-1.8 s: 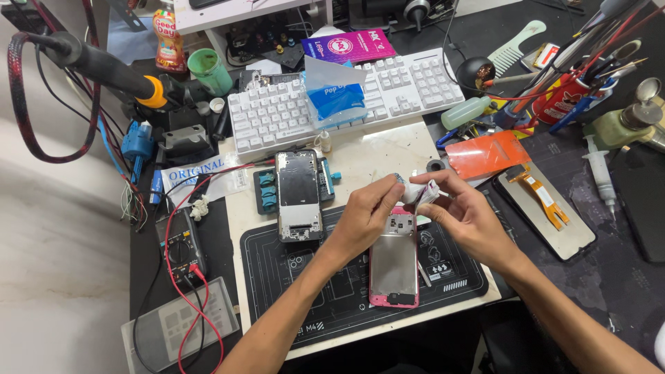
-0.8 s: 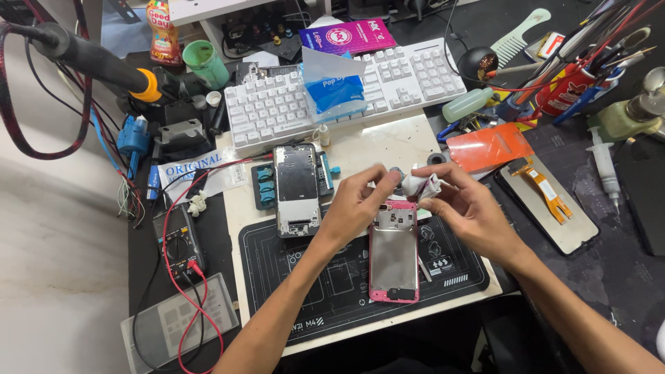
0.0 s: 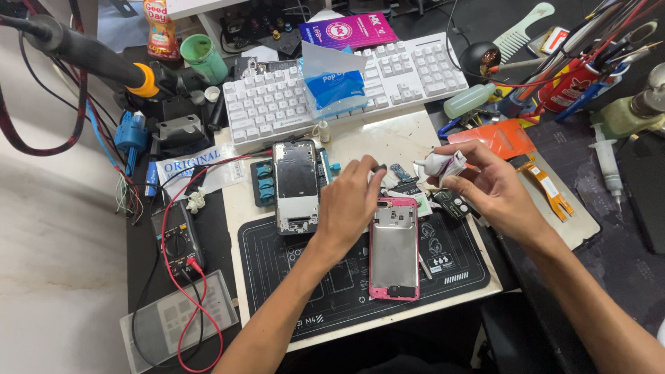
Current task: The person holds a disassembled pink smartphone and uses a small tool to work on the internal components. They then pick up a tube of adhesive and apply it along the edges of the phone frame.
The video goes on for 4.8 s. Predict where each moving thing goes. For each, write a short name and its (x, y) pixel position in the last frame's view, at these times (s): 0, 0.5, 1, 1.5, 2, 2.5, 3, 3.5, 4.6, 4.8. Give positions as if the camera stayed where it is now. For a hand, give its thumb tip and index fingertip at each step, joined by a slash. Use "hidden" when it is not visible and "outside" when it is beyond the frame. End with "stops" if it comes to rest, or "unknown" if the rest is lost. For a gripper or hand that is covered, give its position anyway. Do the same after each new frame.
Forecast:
pink smartphone frame: (394, 249) (395, 249) (407, 253) (390, 216) (401, 233) stops
white adhesive tube: (443, 165) (446, 165) (459, 159) (468, 163) (440, 180) (438, 183) (441, 184) stops
small black tube cap: (381, 168) (359, 183) (338, 196) stops
left hand: (382, 171)/(375, 171) (397, 243)/(369, 190) (416, 247)/(400, 203) (393, 186)/(406, 152) (411, 229)/(428, 190) stops
right hand: (446, 183)/(440, 153) (450, 182)/(441, 152) (463, 178)/(453, 144) (468, 185)/(464, 149) (444, 204)/(438, 169) (442, 205)/(436, 172) (445, 206)/(437, 173) (449, 203)/(439, 169) stops

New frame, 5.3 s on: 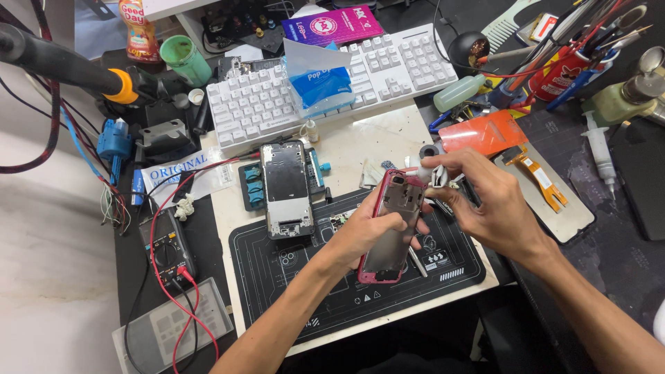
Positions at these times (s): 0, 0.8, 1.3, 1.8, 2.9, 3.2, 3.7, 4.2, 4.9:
left hand: (403, 224)/(418, 178) (400, 223)/(416, 172) (399, 224)/(418, 168) (397, 223)/(416, 164) (393, 219)/(414, 160) (390, 219)/(413, 160) (389, 219)/(410, 159) (388, 216)/(409, 159) (387, 212)/(408, 177)
right hand: (439, 195)/(429, 161) (442, 193)/(432, 160) (441, 192)/(432, 160) (441, 191)/(433, 159) (445, 187)/(435, 157) (445, 188)/(436, 155) (447, 186)/(436, 154) stops

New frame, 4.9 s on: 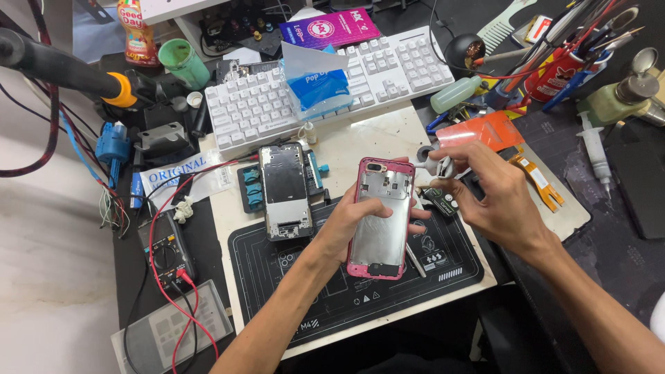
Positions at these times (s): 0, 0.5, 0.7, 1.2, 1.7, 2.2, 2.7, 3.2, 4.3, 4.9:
pink smartphone frame: (380, 218) (380, 218) (378, 218) (378, 217) (376, 216) (375, 214) (373, 214) (372, 212) stops
white adhesive tube: (439, 166) (439, 166) (440, 166) (439, 166) (437, 167) (435, 169) (433, 171) (432, 173) (427, 177) (424, 179)
left hand: (385, 212)/(405, 177) (383, 211)/(405, 182) (382, 214)/(399, 178) (381, 210)/(398, 178) (378, 208)/(399, 178) (377, 205)/(396, 177) (376, 205)/(395, 177) (374, 203)/(391, 174) (371, 199)/(375, 173) (370, 198)/(374, 171)
right hand: (446, 183)/(437, 153) (447, 184)/(438, 153) (445, 185)/(438, 154) (442, 184)/(438, 152) (443, 185)/(437, 154) (439, 188)/(432, 157) (437, 191)/(431, 161) (436, 192)/(429, 161) (427, 197)/(424, 165) (425, 199)/(420, 168)

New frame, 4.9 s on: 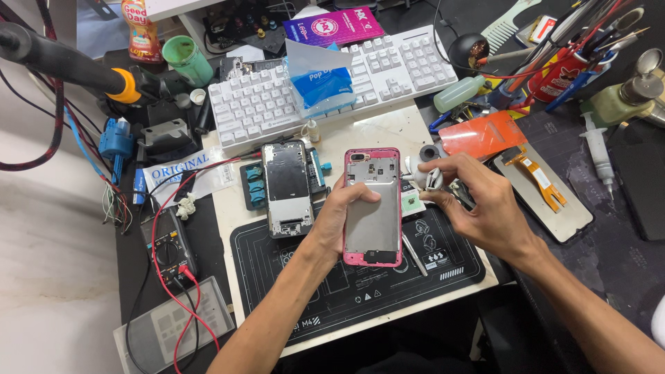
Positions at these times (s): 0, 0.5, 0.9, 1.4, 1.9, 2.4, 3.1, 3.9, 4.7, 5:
pink smartphone frame: (372, 208) (371, 207) (371, 205) (370, 204) (369, 203) (367, 202) (364, 199) (362, 197) stops
white adhesive tube: (428, 178) (426, 180) (426, 181) (426, 183) (424, 185) (422, 186) (419, 190) (417, 193) stops
left hand: (373, 196)/(377, 170) (372, 196)/(376, 168) (372, 195)/(376, 167) (370, 194)/(376, 167) (368, 194)/(376, 165) (367, 192)/(375, 164) (363, 189)/(368, 162) (359, 186)/(367, 158) (357, 184)/(363, 160) (356, 183)/(360, 160)
right hand: (428, 199)/(424, 167) (427, 200)/(423, 168) (425, 202)/(422, 170) (425, 203)/(421, 170) (422, 205)/(419, 174) (421, 207)/(418, 176) (419, 210)/(414, 179) (415, 213)/(411, 181) (413, 216)/(409, 186) (411, 217)/(407, 186)

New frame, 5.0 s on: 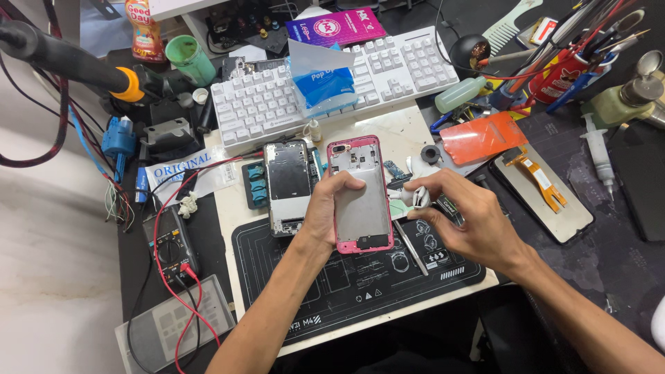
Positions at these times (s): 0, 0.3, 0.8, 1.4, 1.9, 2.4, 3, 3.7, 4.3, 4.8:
pink smartphone frame: (361, 194) (359, 194) (359, 193) (357, 191) (354, 190) (354, 190) (352, 187) (350, 185) stops
left hand: (358, 183)/(363, 160) (356, 183)/(361, 161) (356, 183)/(363, 161) (354, 181)/(361, 162) (352, 180)/(357, 160) (351, 178)/(359, 160) (349, 176)/(356, 161) (345, 173)/(354, 160) (342, 171)/(350, 156) (341, 170)/(351, 156)

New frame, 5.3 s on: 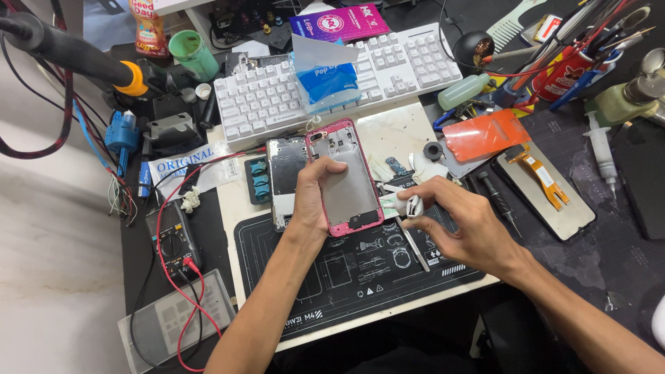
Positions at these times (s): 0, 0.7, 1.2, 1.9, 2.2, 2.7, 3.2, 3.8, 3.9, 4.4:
white adhesive tube: (408, 206) (408, 208) (407, 209) (407, 209) (407, 209) (407, 212) (403, 213) (399, 216) stops
right hand: (411, 226)/(404, 197) (411, 228)/(403, 198) (411, 229)/(403, 199) (412, 228)/(402, 201) (412, 228)/(402, 200) (408, 231)/(401, 200) (404, 232)/(397, 203) (400, 235)/(393, 207) stops

